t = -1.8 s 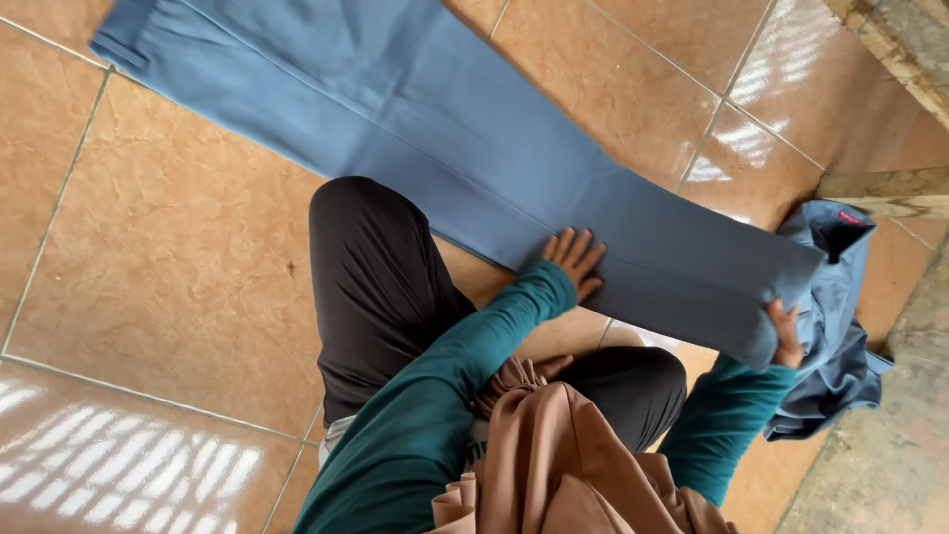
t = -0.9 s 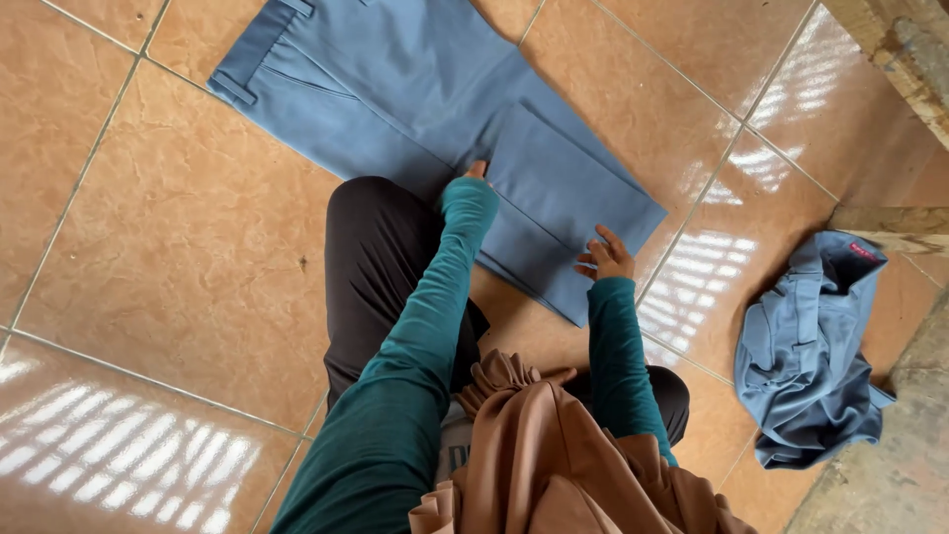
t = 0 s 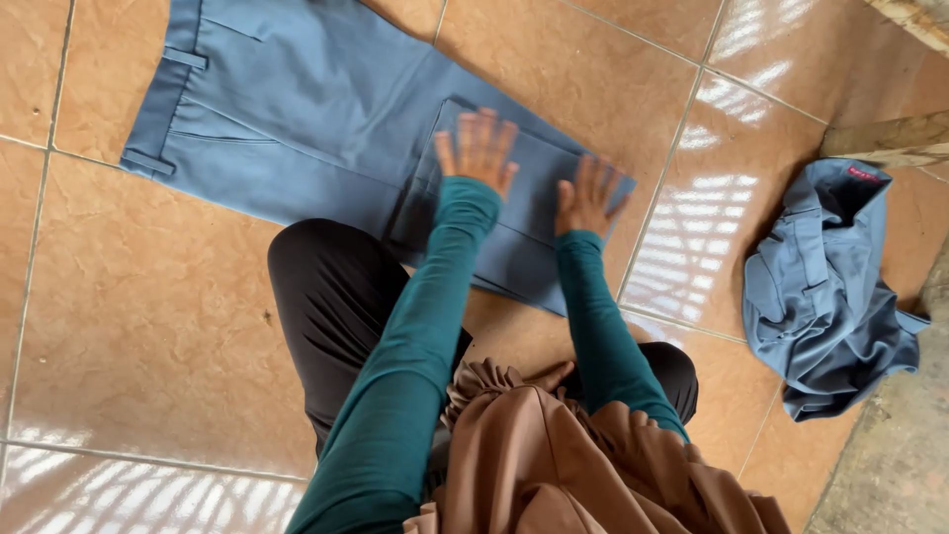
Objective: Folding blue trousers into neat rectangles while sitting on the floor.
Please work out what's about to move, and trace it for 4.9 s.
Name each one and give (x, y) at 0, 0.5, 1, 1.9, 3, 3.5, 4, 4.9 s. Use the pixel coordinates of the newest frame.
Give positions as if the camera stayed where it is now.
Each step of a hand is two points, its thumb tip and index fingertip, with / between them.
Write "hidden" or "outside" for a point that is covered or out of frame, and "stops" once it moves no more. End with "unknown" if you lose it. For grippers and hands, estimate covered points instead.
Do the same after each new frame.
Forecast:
blue trousers: (385, 141) (377, 134) (367, 141) (354, 148) (395, 185) (489, 213) (497, 215) (528, 198)
left hand: (506, 161)/(500, 122) (488, 159)/(487, 124) (488, 160)/(488, 123) (484, 160)/(481, 123) (468, 238)/(440, 211) (514, 280)/(515, 265) (499, 295)/(487, 296) (449, 220)/(434, 197)
right hand: (563, 186)/(587, 160) (575, 176)/(584, 155) (586, 200)/(600, 190) (546, 191)/(564, 163) (586, 278)/(603, 269) (682, 281)/(698, 263) (506, 231)/(543, 209) (525, 255)/(546, 225)

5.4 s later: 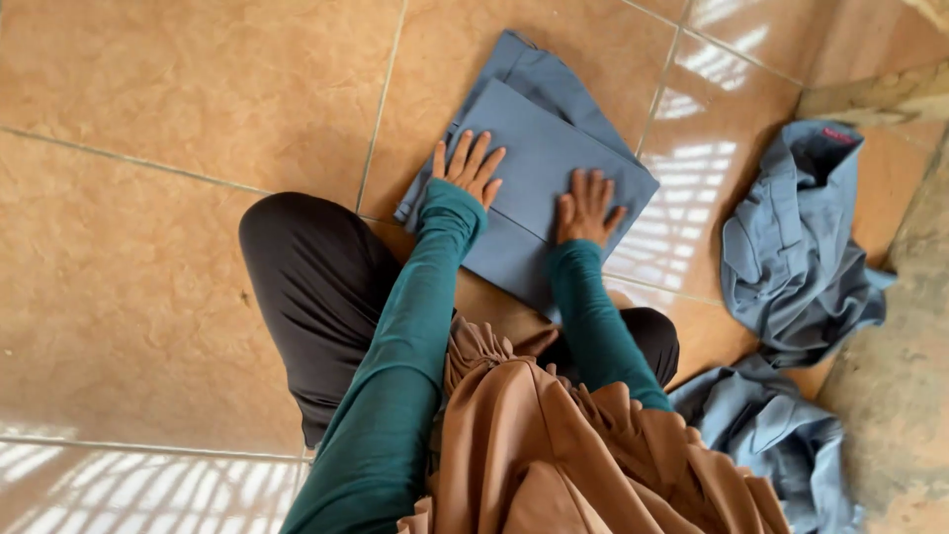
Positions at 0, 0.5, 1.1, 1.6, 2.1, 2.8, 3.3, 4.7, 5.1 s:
blue trousers: (534, 171) (534, 171) (533, 171) (502, 167) (441, 198) (512, 178) (519, 184) (532, 164) (524, 166)
left hand: (500, 182)/(503, 149) (518, 191)/(527, 161) (457, 178)/(421, 131) (450, 198)/(414, 185) (480, 183)/(423, 164) (508, 253)/(521, 221) (468, 139)/(462, 99) (394, 160)/(390, 160) (412, 142)/(405, 117)
right hand: (563, 199)/(578, 172) (536, 205)/(554, 181) (535, 231)/(550, 204) (493, 293)/(530, 233) (512, 273)/(507, 255) (523, 236)/(543, 210) (594, 216)/(609, 209) (548, 284)/(554, 289) (537, 290)/(549, 292)

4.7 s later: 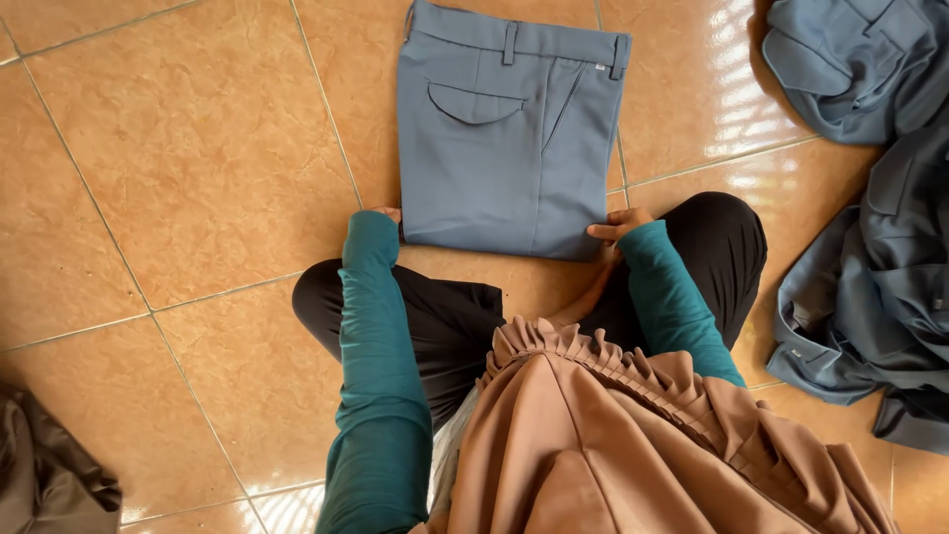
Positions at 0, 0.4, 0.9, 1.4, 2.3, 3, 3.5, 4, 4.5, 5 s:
blue trousers: (509, 136) (501, 144) (497, 146) (509, 150) (257, 359) (234, 466) stops
left hand: (397, 210)/(395, 211) (396, 190)/(379, 175) (499, 194)/(490, 160) (448, 186)/(394, 175) (196, 401)/(172, 407) (308, 390)/(260, 394) (302, 382)/(261, 383) (286, 308)/(260, 298) (411, 253)/(388, 236) (634, 236)/(624, 210)
right hand: (590, 235)/(602, 234) (584, 245)/(602, 239) (530, 181)/(548, 140) (565, 177)/(609, 135) (305, 347)/(301, 312) (307, 378)/(281, 367) (290, 384)/(277, 360) (324, 295)/(316, 264) (433, 249)/(434, 215) (660, 219)/(672, 201)

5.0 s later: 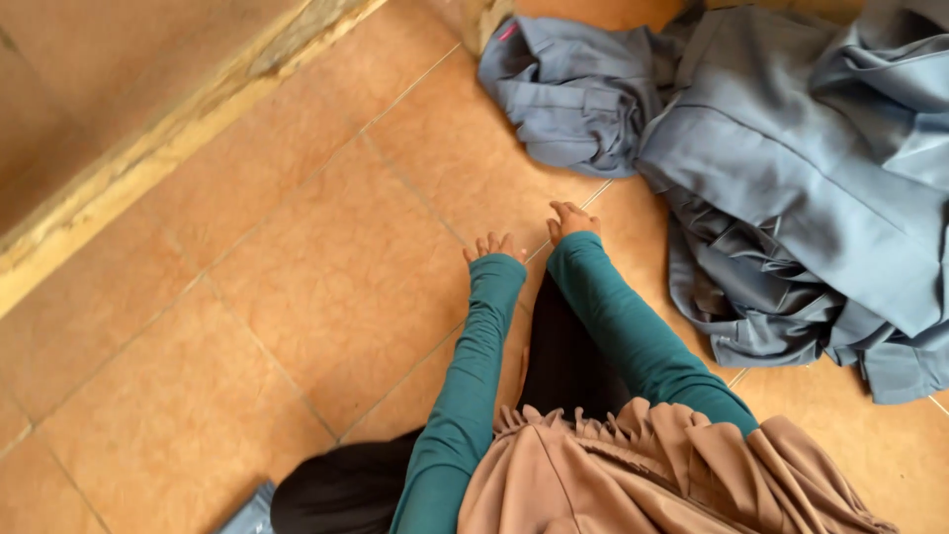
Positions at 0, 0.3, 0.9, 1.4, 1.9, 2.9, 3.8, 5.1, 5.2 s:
blue trousers with red inner label: (578, 96) (540, 97) (513, 157) (516, 170) (523, 157) (519, 151) (415, 221) (316, 268) (296, 271)
left hand: (522, 247)/(506, 231) (542, 206)/(535, 190) (488, 195)/(481, 185) (418, 241)/(422, 245) (446, 219)/(429, 219) (425, 197)/(414, 190) (278, 376)/(276, 371) (238, 383)/(220, 353) (218, 388)/(190, 353)
right hand: (547, 222)/(549, 202) (560, 176)/(573, 134) (506, 176)/(492, 172) (474, 131)/(476, 127) (476, 114)/(460, 123) (562, 171)/(568, 162) (434, 271)/(435, 272) (432, 168)/(433, 176) (428, 141)/(415, 142)

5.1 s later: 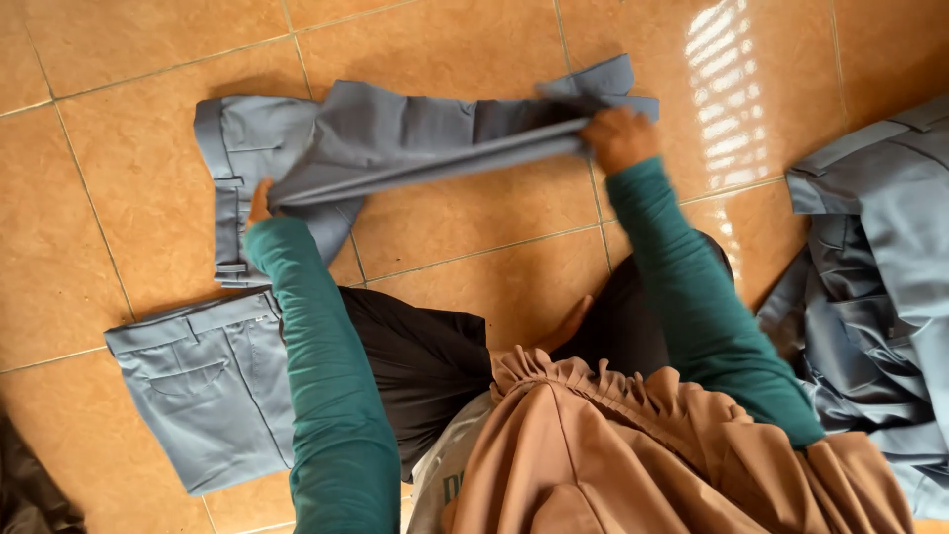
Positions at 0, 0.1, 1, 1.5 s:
blue trousers with red inner label: (400, 148) (384, 141) (410, 171) (417, 175)
left hand: (277, 220)/(273, 181) (260, 216)/(250, 166) (438, 223)/(439, 204) (465, 248)/(468, 221)
right hand: (592, 123)/(586, 132) (617, 95)/(604, 88) (588, 191)/(612, 180) (638, 179)/(650, 165)

